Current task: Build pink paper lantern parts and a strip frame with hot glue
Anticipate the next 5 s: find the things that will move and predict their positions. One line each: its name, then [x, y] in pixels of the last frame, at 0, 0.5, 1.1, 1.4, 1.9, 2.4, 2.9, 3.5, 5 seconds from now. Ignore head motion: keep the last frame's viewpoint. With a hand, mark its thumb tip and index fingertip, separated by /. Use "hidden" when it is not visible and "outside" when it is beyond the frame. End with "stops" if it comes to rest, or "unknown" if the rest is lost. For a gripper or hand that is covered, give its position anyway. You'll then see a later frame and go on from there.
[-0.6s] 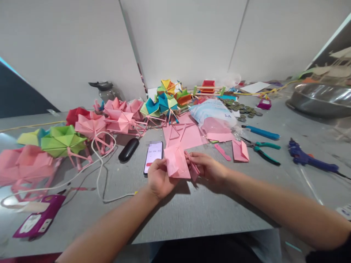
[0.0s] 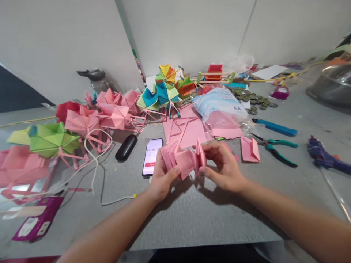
stack of folded pink paper units: [177, 159] [177, 160] [178, 163] [178, 163] [179, 164] [184, 165] [182, 165] [178, 163] [195, 174]
folded pink paper unit: [200, 158] [199, 160] [196, 163] [194, 164] [193, 164] [192, 166] hidden hidden hidden
left hand: [181, 167]/[171, 147] [188, 174]/[174, 150] [191, 179]/[176, 153] [191, 180]/[177, 154] [192, 181]/[179, 154] [190, 182]/[185, 156] [182, 167]/[183, 152] [174, 158]/[181, 150] [192, 178]/[189, 184]
right hand: [199, 169]/[203, 152] [197, 177]/[202, 157] [193, 181]/[199, 160] [191, 186]/[196, 163] [191, 188]/[194, 163] [189, 190]/[189, 163] [188, 194]/[183, 165] [185, 200]/[176, 165] [198, 166]/[203, 170]

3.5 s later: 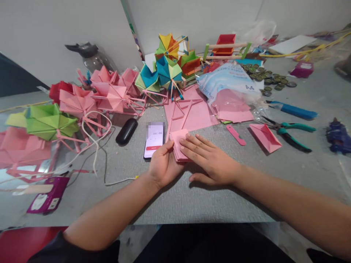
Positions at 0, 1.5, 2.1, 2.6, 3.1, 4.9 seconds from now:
blue hot glue gun: [339, 138] [339, 138] [339, 138] [339, 138] [339, 138] outside
stack of folded pink paper units: [180, 146] [197, 157] [184, 145] [180, 141] [180, 141] [176, 140]
left hand: [176, 141]/[183, 133] [194, 161]/[190, 168] [184, 145]/[183, 152] [179, 137]/[181, 145] [178, 137]/[179, 140] [190, 150]/[183, 139]
right hand: [187, 182]/[178, 147] [201, 148]/[206, 154] [185, 169]/[191, 167] [192, 158]/[203, 167] [213, 124]/[210, 123] outside/[350, 131]

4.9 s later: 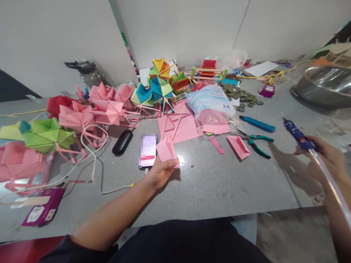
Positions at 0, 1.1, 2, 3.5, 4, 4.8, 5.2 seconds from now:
blue hot glue gun: [298, 136] hidden [211, 164] [210, 162] [213, 158] [210, 167] [211, 162]
stack of folded pink paper units: [167, 152] [178, 161] [180, 161] stops
left hand: [178, 161]/[173, 150] [171, 157]/[183, 156] [176, 159]/[182, 148] [182, 163]/[187, 151] [180, 163]/[188, 151] [177, 162]/[183, 148] [179, 165]/[186, 152]

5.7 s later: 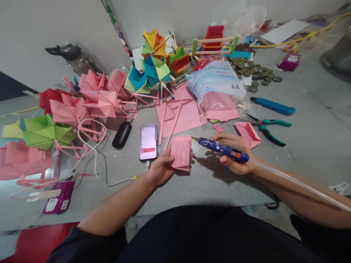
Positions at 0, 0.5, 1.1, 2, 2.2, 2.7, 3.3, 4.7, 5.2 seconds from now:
blue hot glue gun: [222, 150] [220, 155] [221, 154] [214, 163] [213, 167] [214, 164] [216, 161] [212, 168] [209, 169]
stack of folded pink paper units: [182, 153] [185, 157] [183, 158] [177, 152] [177, 151] [177, 152] [177, 154] [175, 146] [178, 149]
left hand: [177, 158]/[187, 144] [180, 165]/[192, 149] [176, 164]/[189, 148] [168, 156]/[181, 140] [168, 155]/[182, 142] [167, 155]/[182, 146] [168, 155]/[180, 147] [169, 153]/[180, 138] [173, 155]/[182, 139]
right hand: [220, 162]/[214, 156] [221, 168]/[217, 163] [219, 166]/[224, 164] [213, 177]/[213, 169] [214, 182]/[214, 172] [211, 178]/[221, 170] [217, 176]/[210, 167] [214, 182]/[205, 170] [207, 181]/[213, 174]

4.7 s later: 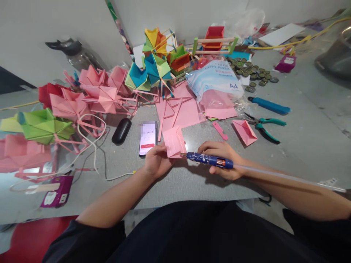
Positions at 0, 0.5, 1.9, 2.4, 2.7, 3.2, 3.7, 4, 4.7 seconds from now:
blue hot glue gun: [210, 160] [207, 163] [211, 148] [310, 122] [305, 126] [311, 132] stops
folded pink paper unit: [245, 132] [245, 132] [245, 132] [245, 132] [245, 132] [245, 132] [241, 136] [206, 130] [190, 144]
left hand: [168, 148]/[179, 134] [172, 150]/[181, 135] [168, 149]/[170, 128] [168, 147]/[171, 130] [169, 147]/[172, 130] [170, 147]/[173, 130] [170, 149]/[177, 131] [167, 149]/[175, 131] [165, 149]/[174, 132]
right hand: [211, 174]/[203, 164] [205, 174]/[210, 168] [206, 155]/[216, 154] [298, 129]/[304, 126] [311, 133]/[308, 123] [264, 130]/[260, 131] [239, 133]/[244, 135] [207, 132]/[218, 135] [187, 156]/[191, 148]

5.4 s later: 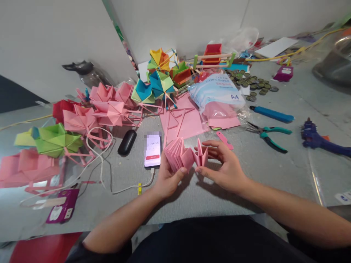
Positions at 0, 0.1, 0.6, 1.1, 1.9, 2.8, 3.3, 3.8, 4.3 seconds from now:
stack of folded pink paper units: [178, 156] [177, 157] [178, 160] [180, 161] [184, 161] [180, 158] [181, 159] [184, 164] [184, 164]
folded pink paper unit: [200, 155] [200, 157] [198, 161] [197, 162] [199, 169] hidden hidden hidden hidden
left hand: [186, 169]/[172, 149] [189, 174]/[172, 151] [190, 179]/[171, 151] [193, 179]/[174, 151] [193, 179]/[179, 150] [181, 155]/[184, 146] [182, 160]/[186, 146] [188, 174]/[190, 151] [193, 178]/[189, 151]
right hand: [195, 169]/[200, 146] [194, 172]/[199, 147] [192, 180]/[196, 149] [192, 184]/[197, 149] [195, 184]/[191, 150] [190, 175]/[184, 159] [189, 176]/[184, 162] [192, 182]/[187, 170] [189, 180]/[186, 167]

